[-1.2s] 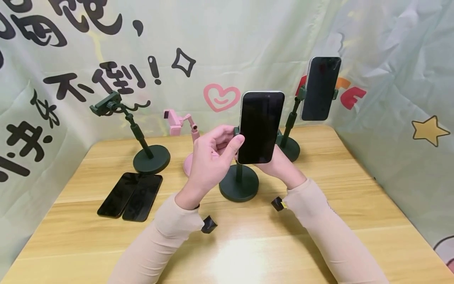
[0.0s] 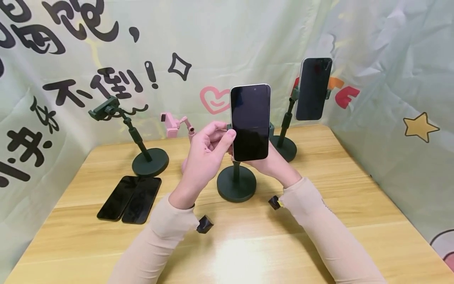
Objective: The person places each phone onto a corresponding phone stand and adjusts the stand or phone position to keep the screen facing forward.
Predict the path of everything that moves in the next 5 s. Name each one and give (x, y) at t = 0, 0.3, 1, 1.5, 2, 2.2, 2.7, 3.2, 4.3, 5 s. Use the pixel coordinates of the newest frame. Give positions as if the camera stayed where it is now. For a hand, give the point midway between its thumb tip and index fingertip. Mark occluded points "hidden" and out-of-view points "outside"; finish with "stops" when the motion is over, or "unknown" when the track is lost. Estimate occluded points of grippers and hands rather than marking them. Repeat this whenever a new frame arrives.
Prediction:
silver-edged phone: (250, 123) (251, 121) (254, 101) (251, 93) stops
dark green phone stand: (236, 170) (236, 168) (239, 148) (238, 141) stops
left hand: (237, 132) (233, 132) (225, 132) (230, 137) (232, 141) (235, 143) (236, 145) (238, 146) (222, 160) (204, 165)
right hand: (237, 154) (235, 149) (241, 133) (240, 125) (239, 124) (239, 123) (246, 128) (245, 138) (235, 145) (236, 145)

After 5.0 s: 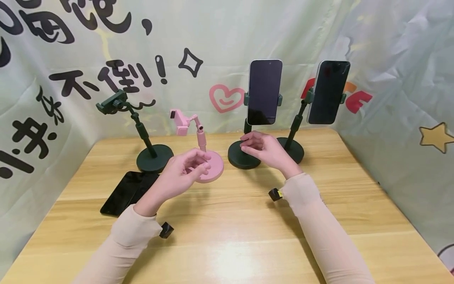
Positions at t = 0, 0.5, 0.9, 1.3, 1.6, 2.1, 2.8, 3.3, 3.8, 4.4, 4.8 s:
pink phone stand: (201, 142) (201, 142) (201, 142) (201, 142) (201, 142) (201, 142) (192, 148) (194, 147) (198, 150) (204, 159) (209, 165)
left hand: (213, 165) (208, 162) (203, 161) (190, 159) (187, 157) (188, 157) (190, 160) (192, 163) (193, 165) (197, 171) (202, 177)
right hand: (244, 145) (244, 145) (242, 146) (238, 143) (234, 140) (212, 132) (198, 129) (199, 129) (200, 132) (208, 140) (213, 145)

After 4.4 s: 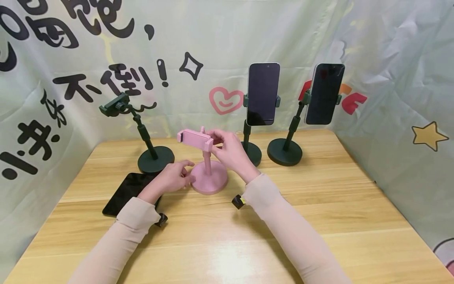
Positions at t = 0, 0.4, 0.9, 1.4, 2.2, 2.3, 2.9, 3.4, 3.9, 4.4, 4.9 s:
pink phone stand: (206, 156) (210, 161) (214, 165) (218, 168) (226, 170) stops
left hand: (198, 172) (202, 178) (205, 181) (209, 183) (217, 186) (218, 187) (220, 192) stops
right hand: (209, 140) (213, 146) (218, 149) (221, 149) (231, 152) (232, 152) (233, 153) (231, 153) (231, 152) (231, 153) (238, 163)

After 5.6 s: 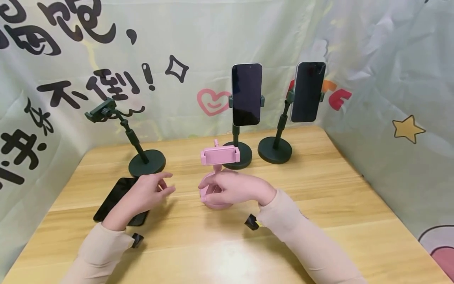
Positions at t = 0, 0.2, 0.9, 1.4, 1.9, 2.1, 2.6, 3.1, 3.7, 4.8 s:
black phone: (139, 217) (139, 217) (139, 217) (145, 197) (144, 201) (146, 201) (150, 202) (158, 203) (166, 205) (175, 207)
left hand: (177, 183) (167, 183) (145, 191) (137, 190) (136, 194) (137, 196) (141, 198) (148, 201) (157, 204) (164, 213)
right hand: (206, 196) (197, 196) (173, 193) (168, 189) (168, 191) (169, 192) (172, 192) (175, 195) (179, 202) (181, 201)

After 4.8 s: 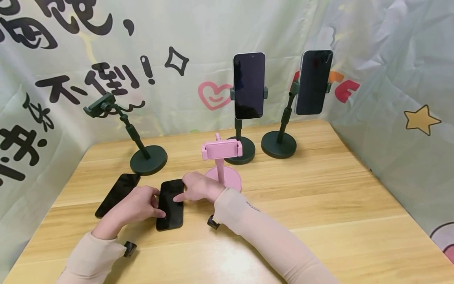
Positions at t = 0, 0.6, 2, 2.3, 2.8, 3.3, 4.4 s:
black phone: (171, 205) (172, 206) (178, 196) (178, 191) (173, 188) (159, 191) (155, 169)
left hand: (165, 210) (166, 213) (171, 204) (170, 201) (158, 193) (150, 198) (161, 191)
right hand: (183, 197) (181, 197) (176, 183) (174, 183) (169, 177) (158, 185) (160, 163)

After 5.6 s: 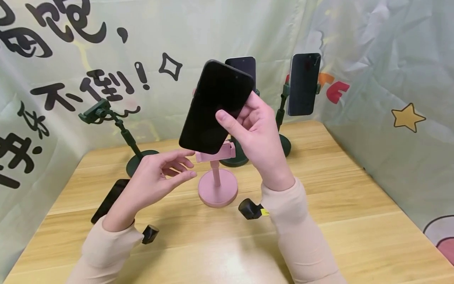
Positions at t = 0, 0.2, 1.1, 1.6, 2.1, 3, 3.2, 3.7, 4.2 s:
black phone: (216, 107) (222, 104) (223, 104) (223, 107) (221, 110) (219, 110) (219, 112) (220, 114) (222, 115)
left hand: (198, 166) (201, 162) (207, 159) (205, 159) (206, 159) (207, 153) (206, 159) stops
right hand: (221, 102) (227, 99) (228, 96) (227, 96) (225, 98) (218, 99) (218, 99) (220, 101) (222, 101)

